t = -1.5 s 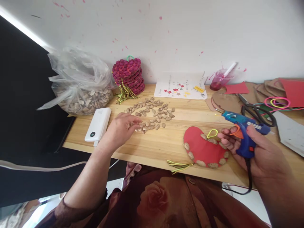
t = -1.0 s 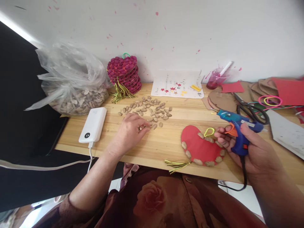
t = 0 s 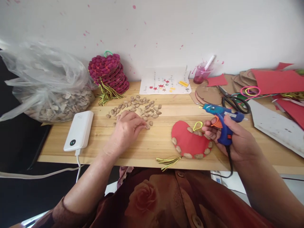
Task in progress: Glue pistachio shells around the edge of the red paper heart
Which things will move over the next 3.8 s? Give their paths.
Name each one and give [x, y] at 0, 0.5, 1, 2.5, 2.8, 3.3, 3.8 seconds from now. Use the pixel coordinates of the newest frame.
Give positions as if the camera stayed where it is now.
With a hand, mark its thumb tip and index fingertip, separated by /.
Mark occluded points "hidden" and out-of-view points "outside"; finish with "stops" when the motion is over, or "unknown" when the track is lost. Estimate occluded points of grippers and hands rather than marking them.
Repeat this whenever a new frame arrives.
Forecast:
blue hot glue gun: [224, 117] [231, 117] [233, 116] [233, 116] [233, 116] [232, 116] [230, 117]
left hand: [145, 123]/[146, 126] [149, 125]/[148, 127] [143, 120]/[143, 123] [139, 121]/[137, 121] [140, 121]/[138, 122] stops
right hand: [222, 117]/[213, 119] [229, 111]/[221, 120] [232, 111]/[223, 120] [231, 112]/[222, 121] [232, 112]/[221, 121] [230, 113]/[219, 122] [228, 112]/[222, 121]

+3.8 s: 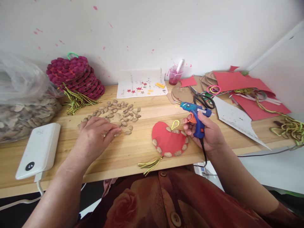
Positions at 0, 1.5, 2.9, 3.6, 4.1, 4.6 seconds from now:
blue hot glue gun: [197, 113] [196, 114] [201, 114] [191, 144] [186, 145] [185, 144]
pistachio shell: hidden hidden [130, 128] [138, 135] [140, 137] [141, 137]
left hand: [117, 128]/[117, 131] [124, 131]/[127, 133] [125, 129]/[126, 133] [137, 138]/[136, 134] [140, 139]/[138, 137] [141, 140]/[139, 137]
right hand: [195, 109]/[192, 118] [193, 111]/[188, 117] [199, 111]/[191, 121] [187, 153]/[175, 158] [180, 154]/[174, 164] [178, 153]/[172, 164]

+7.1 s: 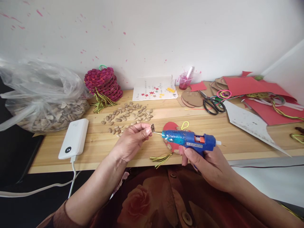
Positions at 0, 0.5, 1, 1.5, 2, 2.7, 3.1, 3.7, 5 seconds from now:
blue hot glue gun: [191, 141] [191, 141] [213, 120] [210, 118] stops
pistachio shell: [152, 128] [153, 128] [164, 123] hidden hidden [177, 124] [176, 126] hidden [177, 125]
left hand: [153, 129]/[151, 129] [154, 129]/[152, 129] [165, 123]/[162, 123] [172, 122]/[177, 125] [171, 123]/[177, 125] [174, 122]/[176, 125] [175, 123]/[174, 125] [173, 121]/[175, 126] [172, 122]/[176, 124]
right hand: [185, 148]/[185, 161] [185, 147]/[183, 157] [210, 119]/[199, 127] [202, 118]/[198, 123] [200, 121]/[196, 126] stops

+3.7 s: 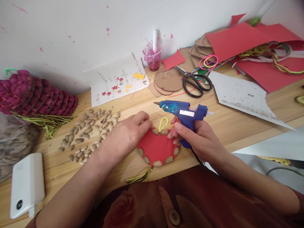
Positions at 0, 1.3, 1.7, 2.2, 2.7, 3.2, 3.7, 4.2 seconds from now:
left hand: [144, 126]/[150, 129] [144, 125]/[150, 126] [144, 126]/[151, 128] [144, 125]/[150, 127] [144, 125]/[150, 128] [136, 138]/[149, 125] [140, 141]/[151, 126] [143, 129]/[147, 123]

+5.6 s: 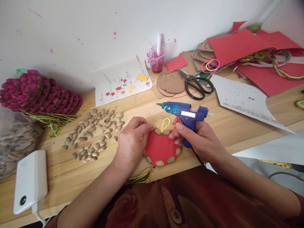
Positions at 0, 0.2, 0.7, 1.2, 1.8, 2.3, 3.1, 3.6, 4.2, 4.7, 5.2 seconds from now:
blue hot glue gun: [187, 115] [187, 115] [187, 115] [187, 115] [190, 114] [185, 116] [184, 123] [174, 114] [172, 113] [172, 114] [171, 116]
red paper heart with tassel: [161, 147] [161, 147] [161, 147] [162, 148] [163, 148] [161, 148] [150, 157] [153, 156] [153, 156] [148, 150] [148, 150]
left hand: [149, 127]/[154, 127] [144, 133]/[154, 124] [142, 141]/[157, 127] [147, 138]/[156, 126] [151, 136]/[155, 127] [148, 136]/[155, 127] [144, 144]/[149, 132] [154, 146]/[152, 133] [155, 147]/[152, 132] [136, 141]/[136, 129] [101, 126]/[107, 124]
right hand: [174, 123]/[174, 127] [174, 123]/[174, 127] [174, 123]/[174, 128] [173, 123]/[174, 126] [177, 122]/[178, 122] [173, 124]/[174, 126] [172, 133]/[172, 131] [162, 122]/[165, 122] [160, 123]/[165, 122] [160, 123]/[164, 122] [158, 125]/[165, 124]

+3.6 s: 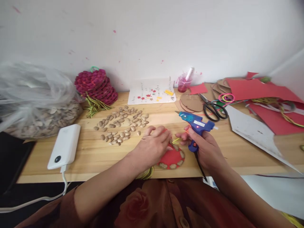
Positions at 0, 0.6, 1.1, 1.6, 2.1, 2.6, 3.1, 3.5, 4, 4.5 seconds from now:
red paper heart with tassel: [169, 155] [169, 156] [165, 150] stops
left hand: [172, 147]/[171, 137] [173, 148]/[170, 136] [163, 137]/[162, 129] [131, 120]/[135, 120] [131, 117]/[134, 119] [137, 119]/[133, 123] [135, 119]/[136, 119] [135, 118]/[136, 120] [143, 120]/[143, 123] [161, 127]/[161, 130]

